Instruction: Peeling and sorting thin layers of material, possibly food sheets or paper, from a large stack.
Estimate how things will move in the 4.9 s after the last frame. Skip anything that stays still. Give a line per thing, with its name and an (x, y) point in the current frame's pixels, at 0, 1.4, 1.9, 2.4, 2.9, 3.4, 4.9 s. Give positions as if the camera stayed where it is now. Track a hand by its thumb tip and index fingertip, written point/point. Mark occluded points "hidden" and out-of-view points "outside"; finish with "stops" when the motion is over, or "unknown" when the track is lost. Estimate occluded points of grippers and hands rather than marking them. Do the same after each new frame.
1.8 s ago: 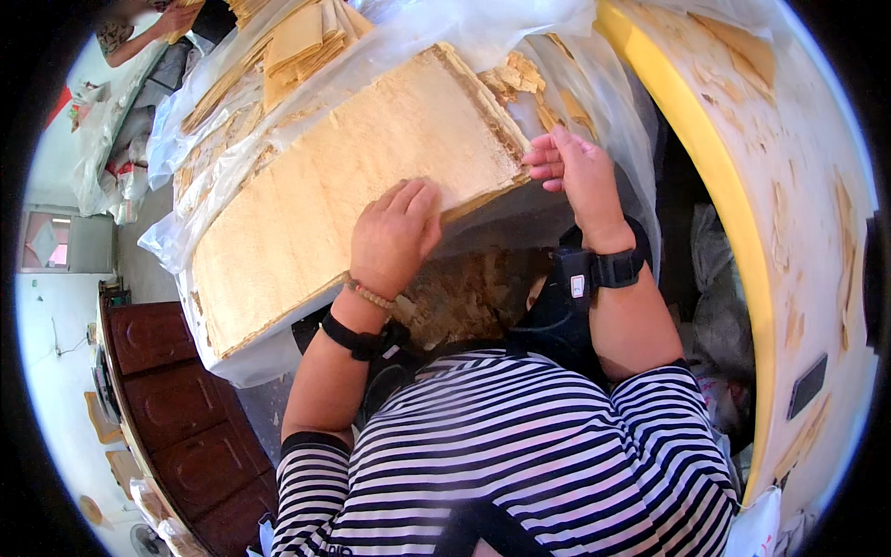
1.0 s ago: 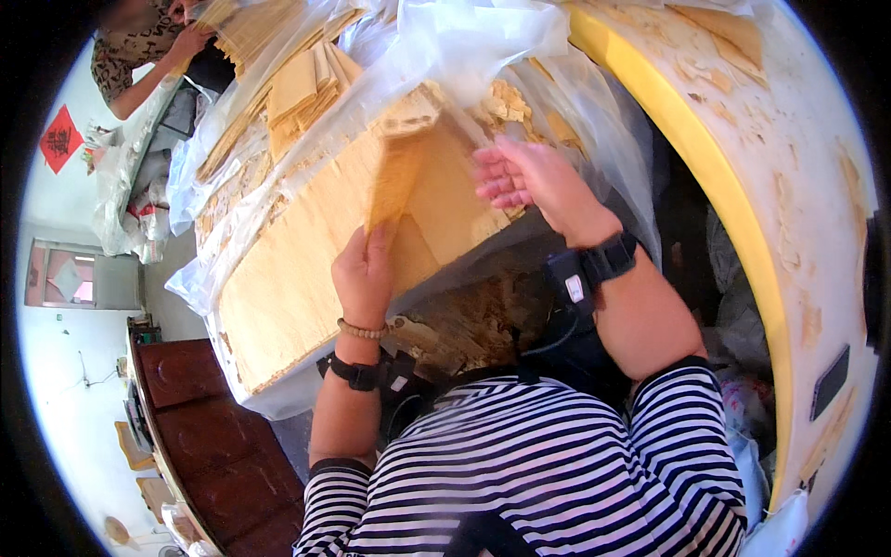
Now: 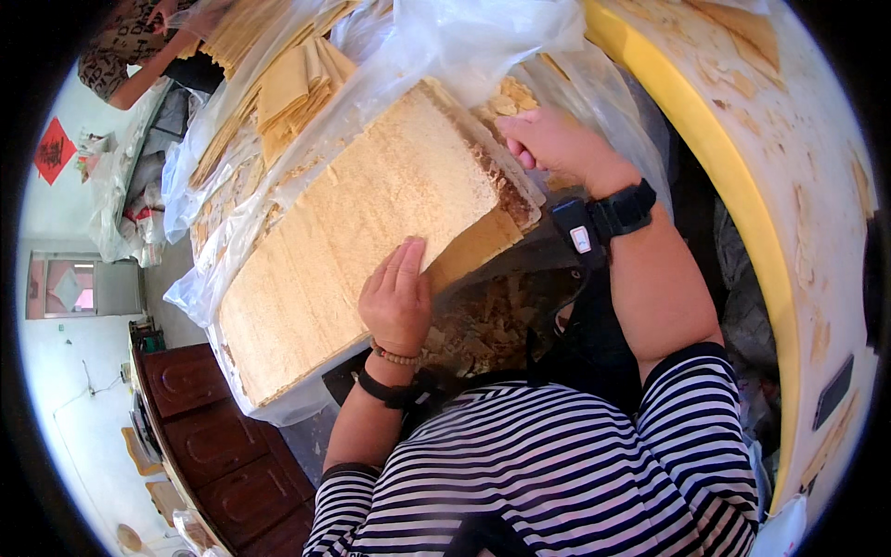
large thin yellow pancake sheet: (365, 230) (347, 236) (353, 235) (351, 231) (351, 236) (354, 236) (335, 254)
left hand: (412, 269)/(420, 238) (415, 277)/(424, 245) (410, 278)/(419, 245) (415, 273)/(421, 243) (413, 272)/(420, 240) (414, 271)/(421, 241) (410, 234)/(405, 225)
right hand: (487, 127)/(511, 159) (418, 92)/(438, 98) (429, 102)/(446, 108) (446, 115)/(461, 125) (465, 122)/(480, 138) (489, 137)/(507, 152) (431, 172)/(442, 175)

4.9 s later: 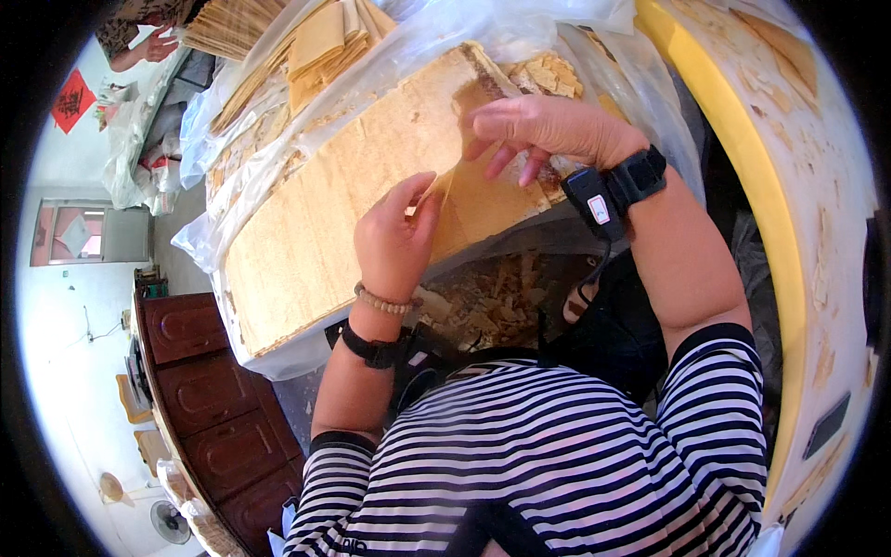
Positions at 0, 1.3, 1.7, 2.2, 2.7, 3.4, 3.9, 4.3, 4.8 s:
large thin yellow pancake sheet: (355, 202) (349, 191) (345, 171) (303, 217) (310, 224) (292, 216) (352, 224) (363, 199) (397, 199)
left hand: (434, 190)/(430, 182) (346, 151)/(356, 167) (312, 169)/(311, 159) (374, 197)/(369, 173) (384, 266)/(366, 247) (265, 312)/(266, 287) (268, 339)/(277, 322) (267, 322)/(280, 317) (352, 299)/(368, 305)
right hand: (467, 126)/(474, 136) (470, 129)/(479, 111) (428, 186)/(428, 155) (418, 245)/(412, 211) (340, 175)/(352, 196) (391, 136)/(410, 120) (464, 204)/(465, 206) (491, 205)/(474, 220) (702, 143)/(654, 129)

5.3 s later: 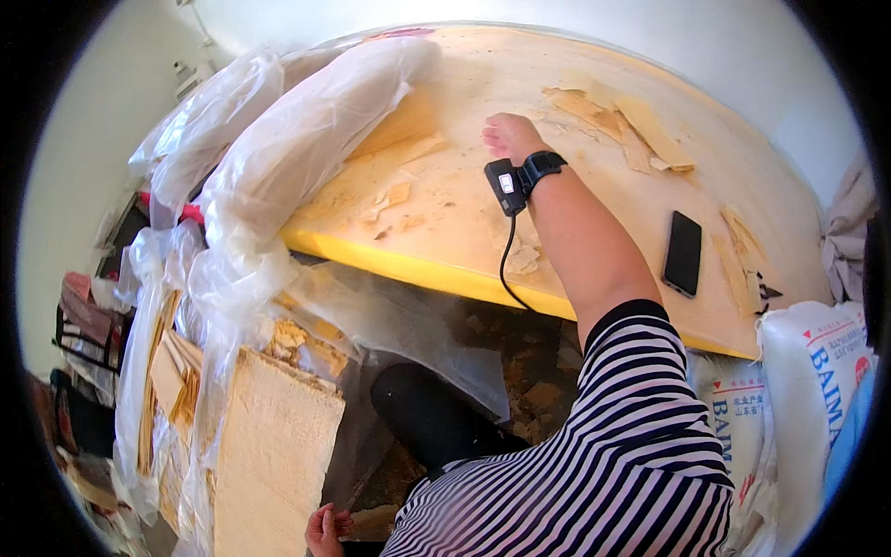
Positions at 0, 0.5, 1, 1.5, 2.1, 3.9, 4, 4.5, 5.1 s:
narrow yellow pancake scrap: (651, 132) (651, 132) (650, 135) (543, 72) (420, 187) (289, 511) (290, 513) (292, 524) (291, 521)
left hand: (325, 507)/(336, 508) (338, 488)/(342, 481) (347, 485)/(350, 478) (349, 486)/(354, 481) (356, 502)/(359, 495) (304, 515)/(302, 502) (304, 515)/(303, 503) (306, 522)/(309, 511) (304, 522)/(308, 513)
right hand: (490, 124)/(488, 126) (664, 169)/(669, 168) (649, 171)/(654, 164) (579, 104)/(571, 86) (471, 197)/(483, 169) (274, 480)/(273, 495) (271, 480)/(270, 495) (280, 505)/(278, 504) (290, 493)/(283, 485)

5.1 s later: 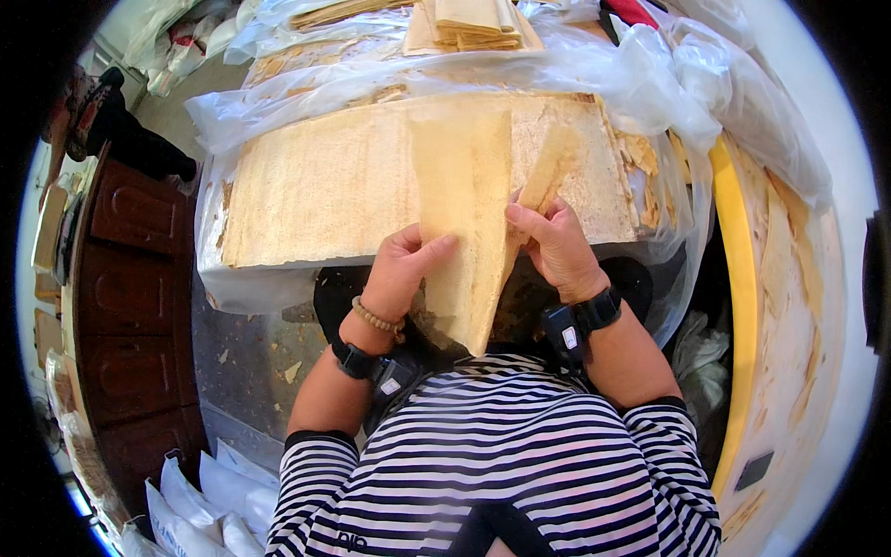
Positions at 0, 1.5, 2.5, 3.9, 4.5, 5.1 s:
large thin yellow pancake sheet: (404, 174) (404, 174) (404, 174) (404, 174) (424, 180) (438, 179)
narrow yellow pancake scrap: (462, 226) (412, 188) (384, 180) (424, 155) (397, 162) (397, 162)
small torn pancake strip: (544, 174) (505, 206) (553, 221) (772, 241) stops
left hand: (454, 239)/(460, 238) (391, 178)/(420, 176) (353, 174)/(368, 166) (443, 185)/(427, 158) (427, 189)/(415, 163) (422, 190)/(413, 161)
right hand: (509, 212)/(502, 196) (486, 228)/(459, 217) (562, 210)/(551, 201) (652, 250)/(633, 250) (613, 217)/(603, 245) (607, 209)/(593, 232)

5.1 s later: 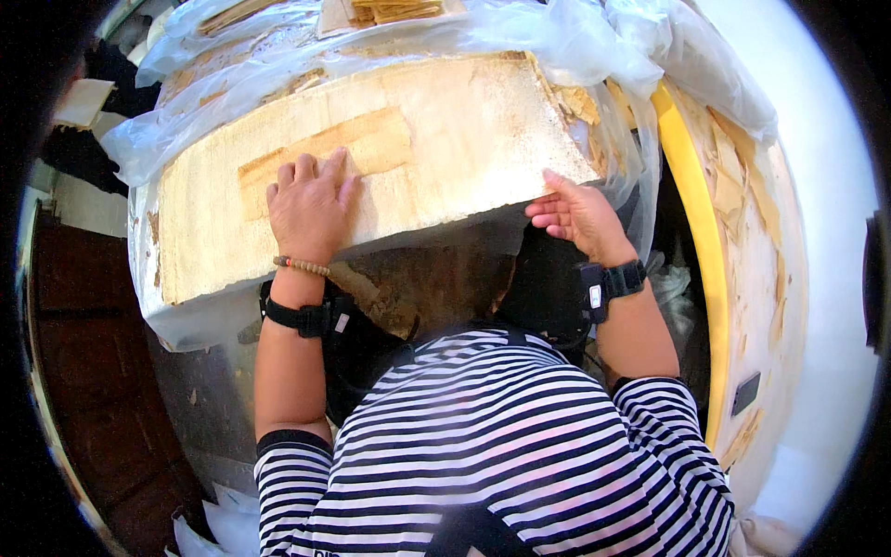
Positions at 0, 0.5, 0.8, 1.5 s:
large thin yellow pancake sheet: (369, 164) (380, 161) (342, 167) (272, 188)
left hand: (355, 179)/(341, 150) (355, 180)/(343, 153) (348, 179)/(336, 155) (238, 206)/(243, 199)
right hand: (554, 167)/(542, 192) (535, 155)/(525, 181) (445, 116)/(437, 124) (283, 239)/(273, 212)

